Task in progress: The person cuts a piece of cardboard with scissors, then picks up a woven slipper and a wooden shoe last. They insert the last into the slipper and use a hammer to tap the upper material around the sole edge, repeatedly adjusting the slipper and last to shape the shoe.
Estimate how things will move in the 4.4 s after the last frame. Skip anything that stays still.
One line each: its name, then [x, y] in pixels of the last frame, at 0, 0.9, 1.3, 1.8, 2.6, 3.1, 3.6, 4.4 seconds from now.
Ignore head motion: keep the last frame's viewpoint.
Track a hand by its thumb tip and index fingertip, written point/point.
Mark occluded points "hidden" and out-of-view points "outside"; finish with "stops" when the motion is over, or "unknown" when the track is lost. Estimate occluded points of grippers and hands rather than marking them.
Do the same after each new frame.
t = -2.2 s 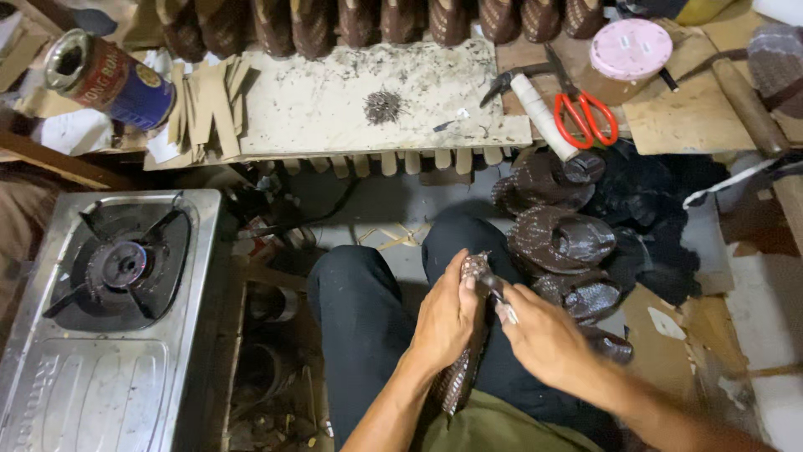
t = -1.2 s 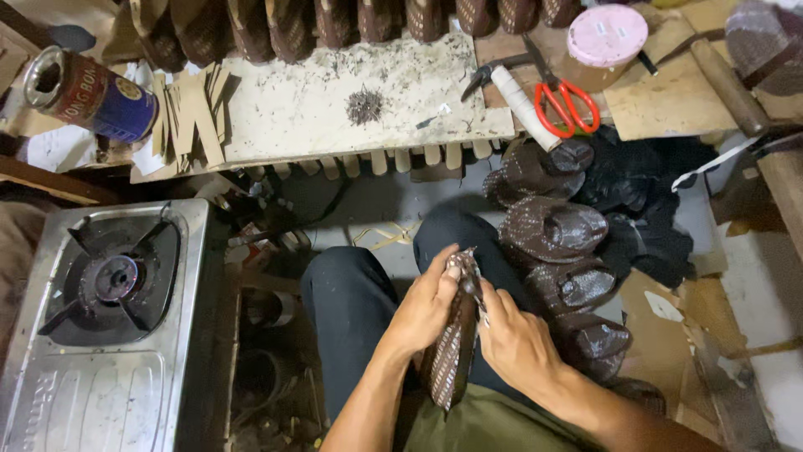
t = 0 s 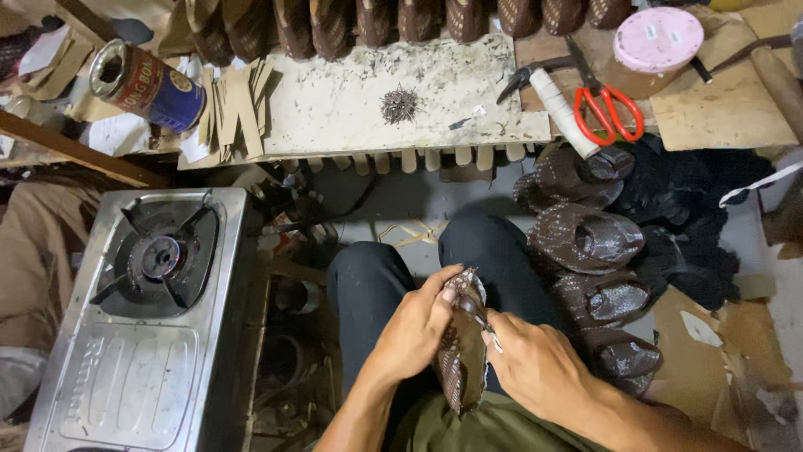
brown woven slipper on wooden last: [462, 344] [446, 367] [444, 346] [442, 311] [446, 304] [447, 313] [447, 312] [438, 318]
hammer with white-wrapped handle: [556, 105] [556, 105] [556, 105] [552, 77] [626, 237] [468, 267] [462, 266] [542, 88]
left hand: [448, 290]/[457, 269] [425, 318]/[438, 308] [418, 291]/[428, 282] [412, 260]/[423, 254] [401, 230]/[445, 235] [390, 230]/[444, 228] [382, 230]/[437, 219] [427, 250]/[421, 248]
right hand: [490, 341]/[487, 324] [563, 423]/[542, 403] [532, 291]/[523, 264] [531, 86]/[549, 68] [541, 242]/[530, 222] [473, 281]/[474, 269] [462, 305]/[456, 277] [545, 110]/[549, 76]

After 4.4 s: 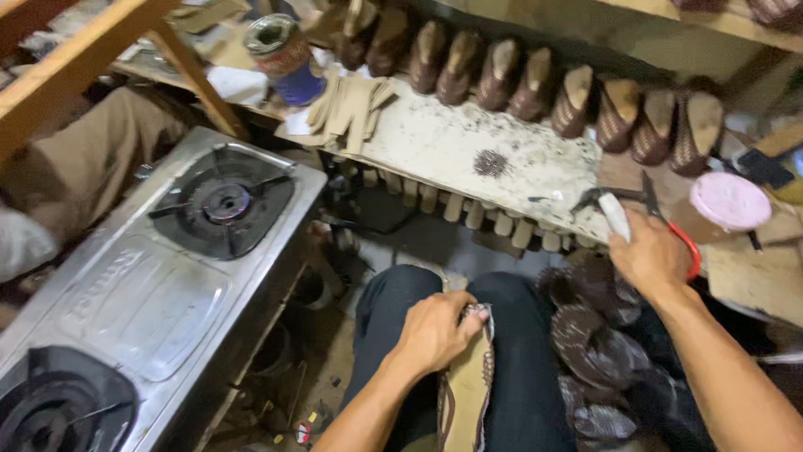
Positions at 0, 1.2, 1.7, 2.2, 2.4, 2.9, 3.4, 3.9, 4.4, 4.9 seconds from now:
brown woven slipper on wooden last: [467, 382] [458, 394] [477, 410] [500, 428] [506, 431] [496, 404] [520, 436] [481, 373] [442, 338] [473, 374]
pliers with white-wrapped handles: hidden outside [596, 436] outside [560, 448] [551, 434] outside [529, 390] [464, 345] [510, 396]
hammer with white-wrapped handle: [616, 218] [625, 253] stops
left hand: [482, 316]/[471, 311] [470, 392]/[461, 334] [487, 418]/[478, 358] [503, 451]/[499, 386] outside/[509, 392] [502, 431]/[496, 368] outside/[519, 394] [501, 401]/[482, 335] [422, 324]/[431, 297] [461, 369]/[460, 338]
right hand: [610, 236]/[622, 211] outside/[515, 446] [577, 447]/[559, 399] outside outside/[554, 451] [546, 450]/[529, 412] outside/[555, 431] [544, 415]/[527, 359] [481, 359]/[469, 313] [503, 408]/[494, 393]

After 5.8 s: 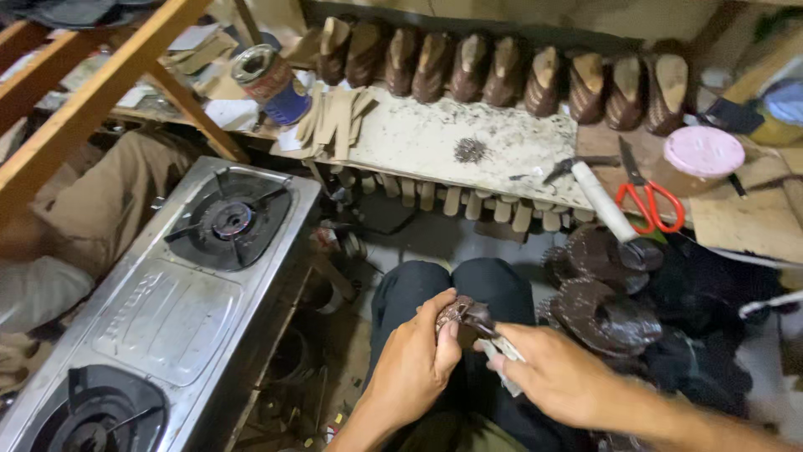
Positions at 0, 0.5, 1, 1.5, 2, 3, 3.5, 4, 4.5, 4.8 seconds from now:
brown woven slipper on wooden last: [462, 321] [453, 317] [463, 331] [460, 328] [454, 339] [448, 349] [444, 341] [444, 341] [441, 341] [435, 338]
pliers with white-wrapped handles: [498, 348] [472, 340] [486, 350] [474, 369] [461, 378] [467, 421] [471, 391] [449, 400] [449, 398] [465, 379]
left hand: [454, 322]/[451, 291] [437, 315]/[443, 293] [455, 343]/[449, 303] [438, 339]/[440, 308] [427, 350]/[432, 318] [425, 384]/[426, 345] [422, 372]/[424, 338] [414, 372]/[420, 343] [410, 369]/[414, 347] [401, 348]/[403, 336]
right hand: [497, 363]/[478, 335] [478, 354]/[468, 308] [506, 369]/[482, 327] [476, 383]/[468, 340] [463, 393]/[457, 347] [472, 431]/[456, 435] [465, 406]/[457, 389] [452, 412]/[446, 392] [447, 410]/[458, 412] [453, 387]/[449, 380]

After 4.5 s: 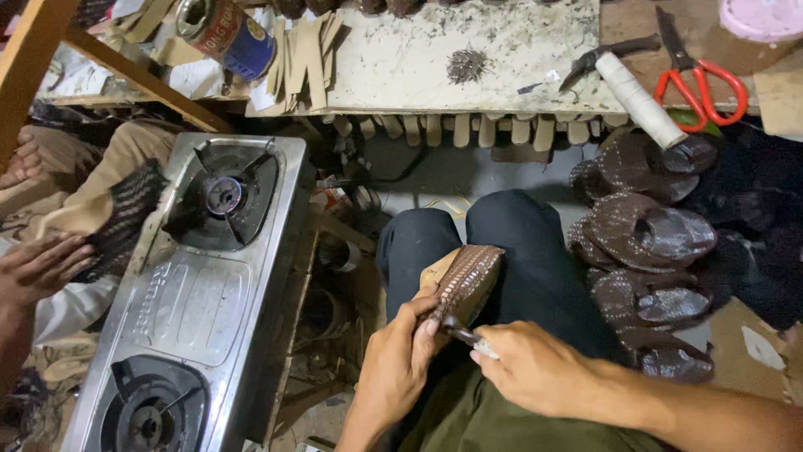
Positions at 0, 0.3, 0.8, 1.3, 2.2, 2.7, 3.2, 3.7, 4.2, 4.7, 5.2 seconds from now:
brown woven slipper on wooden last: [460, 289] [454, 285] [446, 279] [461, 313] [485, 294] [484, 288] [484, 290] [483, 285] [484, 287] [483, 284] [495, 287]
pliers with white-wrapped handles: [479, 344] [491, 328] [453, 322] [503, 368] [503, 368] [503, 368] [503, 368] [503, 368] [503, 368] [538, 359] [567, 351]
hammer with white-wrapped handle: [631, 94] [631, 94] [631, 94] [631, 94] [649, 300] [740, 301] [529, 242] [530, 214] [575, 155] [634, 57] [646, 77]
left hand: [430, 323]/[432, 299] [417, 301]/[419, 287] [398, 291]/[406, 281] [440, 252]/[433, 252] [490, 218]/[492, 220] [453, 193]/[487, 212] [457, 191]/[490, 212] [444, 188]/[492, 216] [436, 192]/[485, 193] [448, 198]/[478, 197] [463, 207]/[485, 206]
right hand: [478, 358]/[490, 357] [478, 339]/[474, 330] [449, 338]/[459, 336] [575, 173]/[588, 151] [593, 314]/[592, 303] [609, 304]/[592, 287] [560, 260]/[568, 237] [541, 241]/[543, 214] [573, 188]/[592, 154] [634, 92]/[651, 51] [501, 350]/[505, 345]

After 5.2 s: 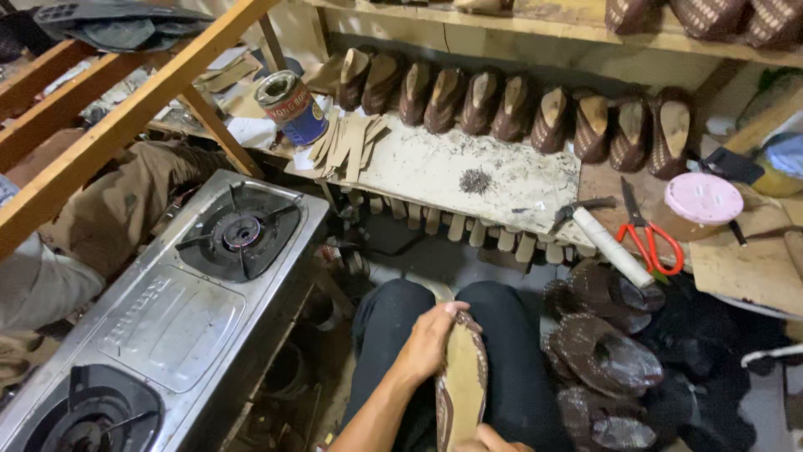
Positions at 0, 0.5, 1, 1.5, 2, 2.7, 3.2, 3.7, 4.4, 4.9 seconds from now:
brown woven slipper on wooden last: [460, 382] [454, 383] [456, 387] [481, 368] [466, 397] [467, 392] [473, 395] [470, 392] [440, 399] [418, 411]
pliers with white-wrapped handles: outside outside outside hidden hidden [505, 439] stops
left hand: [447, 303]/[464, 307] [437, 303]/[457, 308] [441, 313]/[459, 307] [416, 270]/[448, 255] [438, 318]/[463, 324] [464, 394]/[464, 322] [489, 374]/[478, 312] [484, 397]/[462, 320] [469, 443]/[484, 409] [353, 367]/[350, 344]
right hand: [453, 450]/[458, 446] [555, 451]/[560, 451] [523, 451]/[528, 448] [489, 412]/[485, 394] outside/[511, 419] [485, 363]/[483, 328] [499, 349]/[491, 325] [505, 369]/[502, 343] outside/[498, 407] outside/[483, 426]

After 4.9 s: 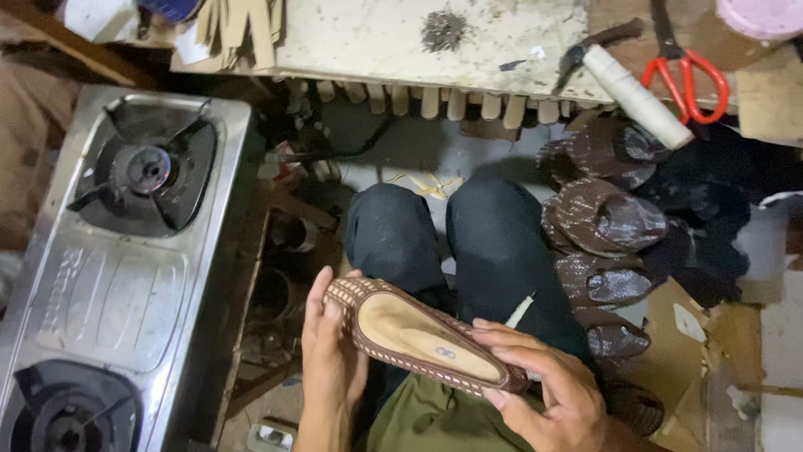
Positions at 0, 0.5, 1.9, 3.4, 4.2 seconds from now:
brown woven slipper on wooden last: [420, 336] [422, 342] [457, 317] [417, 290] [417, 324]
pliers with white-wrapped handles: [518, 314] [518, 314] [518, 314] [516, 354] [542, 368]
left hand: [335, 302]/[329, 271] [342, 292]/[345, 274] [465, 295]/[446, 230] [441, 329]/[374, 225] [450, 335]/[372, 290]
right hand: [497, 389]/[498, 345] [475, 416]/[485, 352] [486, 289]/[479, 256] [526, 388]/[519, 349] [550, 394]/[538, 358]

